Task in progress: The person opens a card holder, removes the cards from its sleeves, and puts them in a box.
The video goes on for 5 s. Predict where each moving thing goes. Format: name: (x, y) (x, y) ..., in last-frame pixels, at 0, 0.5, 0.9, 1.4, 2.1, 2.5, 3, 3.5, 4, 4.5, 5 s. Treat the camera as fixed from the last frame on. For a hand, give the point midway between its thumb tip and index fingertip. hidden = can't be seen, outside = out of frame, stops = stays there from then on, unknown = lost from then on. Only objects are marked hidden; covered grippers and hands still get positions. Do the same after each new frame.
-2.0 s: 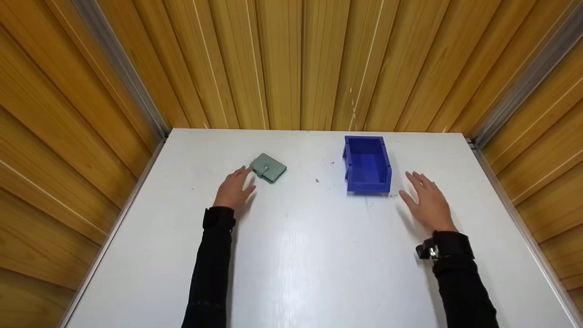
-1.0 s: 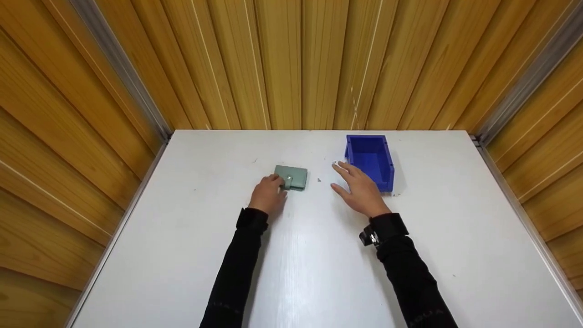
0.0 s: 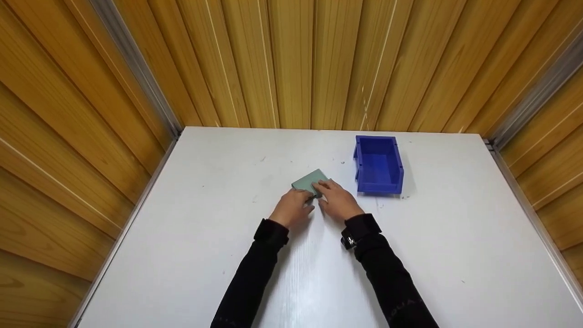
green card holder: (312, 184) (323, 191) (329, 191) (329, 191) (327, 191) (330, 191) (328, 190) (331, 188) (329, 190) (325, 191) (321, 194)
left hand: (318, 204) (324, 203) (326, 199) (325, 189) (326, 190) (328, 187) (329, 184) (333, 184) (330, 185) (321, 186) (313, 187)
right hand: (321, 195) (333, 195) (339, 191) (337, 191) (337, 191) (338, 193) (341, 194) (342, 193) (343, 194) (355, 200) (357, 202)

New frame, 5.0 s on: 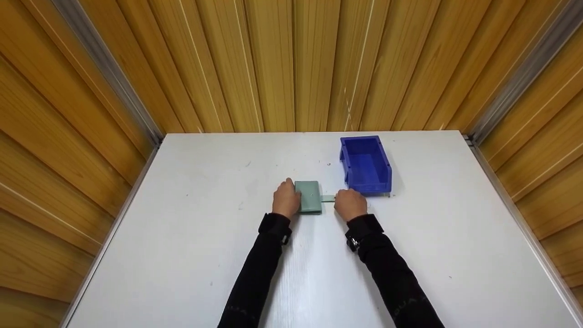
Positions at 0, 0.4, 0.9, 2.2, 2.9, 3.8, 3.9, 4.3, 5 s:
green card holder: (308, 197) (309, 197) (310, 196) (295, 198) stops
left hand: (300, 191) (318, 191) (319, 190) (282, 193) (281, 198) (284, 198) (289, 199) (296, 201) (297, 199)
right hand: (344, 203) (344, 205) (345, 205) (345, 205) (344, 203) (312, 201) stops

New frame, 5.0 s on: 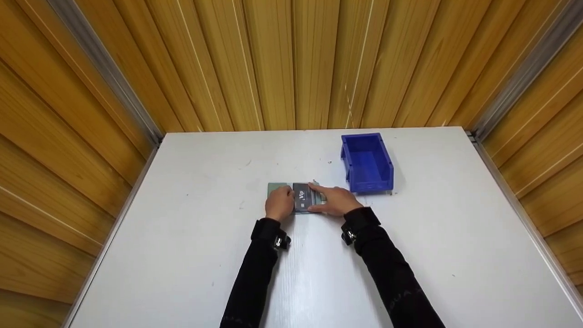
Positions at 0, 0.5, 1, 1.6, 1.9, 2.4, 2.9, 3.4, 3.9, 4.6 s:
black VIP card: (302, 196) (296, 196) (284, 196) (287, 174) (288, 170) (290, 174) (298, 180) (300, 183) (327, 169) (375, 158)
left hand: (298, 198) (291, 197) (279, 197) (282, 177) (283, 173) (285, 176) (294, 183) (295, 187) (291, 190) (287, 200)
right hand: (314, 199) (314, 200) (313, 200) (313, 200) (313, 200) (315, 185) (308, 179) (307, 182) (336, 168) (385, 157)

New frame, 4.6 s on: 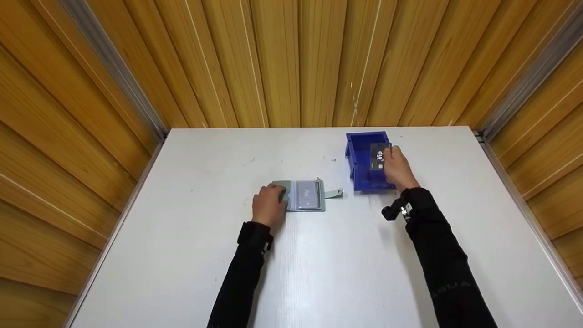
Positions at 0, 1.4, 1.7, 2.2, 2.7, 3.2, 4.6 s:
black VIP card: (380, 157) (362, 165) (361, 170) (361, 172) (362, 174) stops
right hand: (390, 156) (372, 171) (372, 175) (372, 173) (370, 160) (323, 177) (302, 201)

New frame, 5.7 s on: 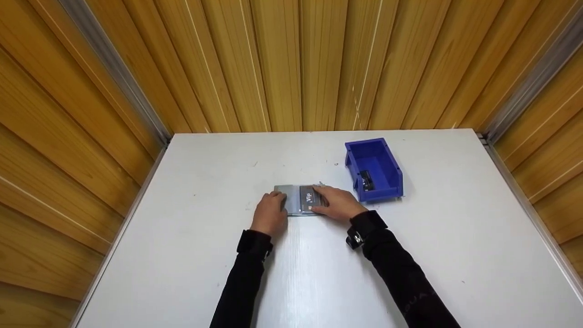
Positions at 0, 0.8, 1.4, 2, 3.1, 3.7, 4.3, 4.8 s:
black VIP card: (310, 199) (310, 199) (310, 198) (309, 199) (291, 197) (289, 177) (295, 182) (301, 188)
left hand: (289, 205) (304, 201) (305, 201) (304, 200) (287, 199) (284, 182) (290, 186) (297, 190)
right hand: (317, 200) (321, 200) (320, 200) (320, 201) (320, 201) (320, 201) (320, 178) (309, 183)

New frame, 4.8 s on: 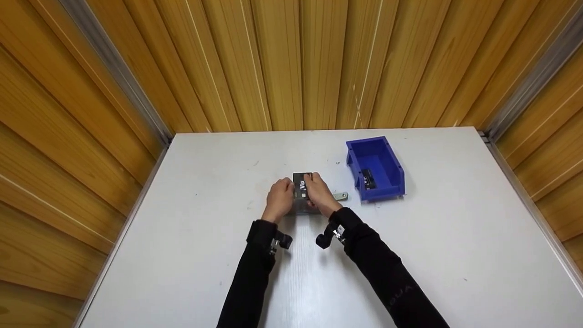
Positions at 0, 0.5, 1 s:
black VIP card: (302, 187) (303, 187) (320, 174)
right hand: (310, 181) (310, 183) (328, 171)

